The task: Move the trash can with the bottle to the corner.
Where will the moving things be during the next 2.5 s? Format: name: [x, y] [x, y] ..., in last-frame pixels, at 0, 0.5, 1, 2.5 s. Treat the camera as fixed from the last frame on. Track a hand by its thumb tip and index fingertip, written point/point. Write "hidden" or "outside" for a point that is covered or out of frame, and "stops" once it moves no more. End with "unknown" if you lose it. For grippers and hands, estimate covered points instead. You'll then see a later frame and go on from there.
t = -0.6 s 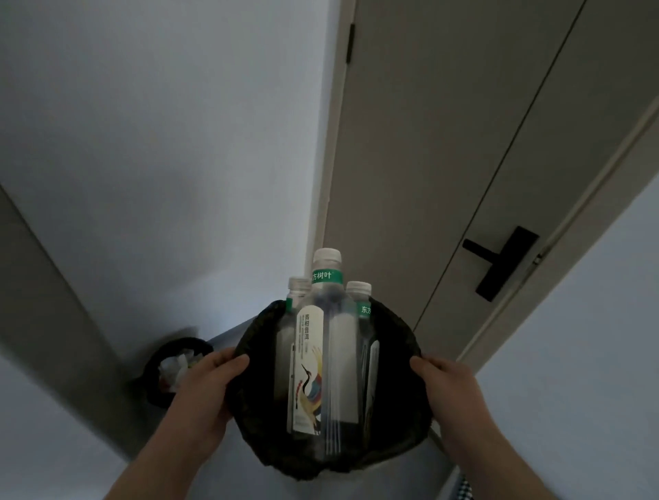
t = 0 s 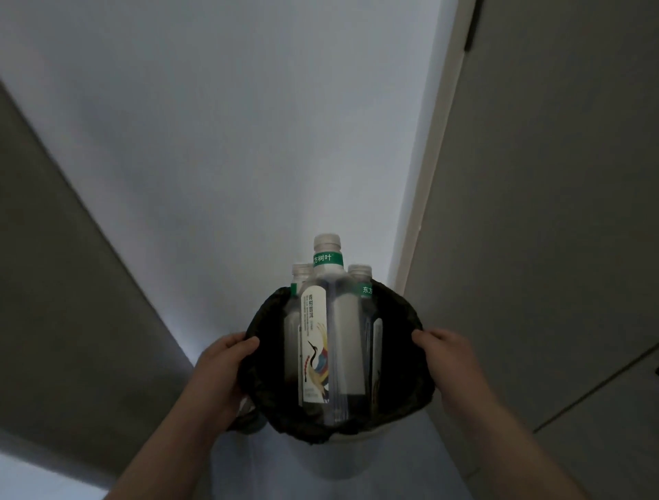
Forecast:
black-lined trash can with plastic bottles: [336, 363] [298, 288] [297, 274] [309, 361]
left hand: [259, 341]/[268, 339] [237, 287]/[243, 288] [248, 272]/[252, 271] [285, 371]/[284, 371]
right hand: [411, 336]/[404, 347] [346, 258]/[351, 267] [338, 255]/[341, 264] [330, 347]/[334, 352]

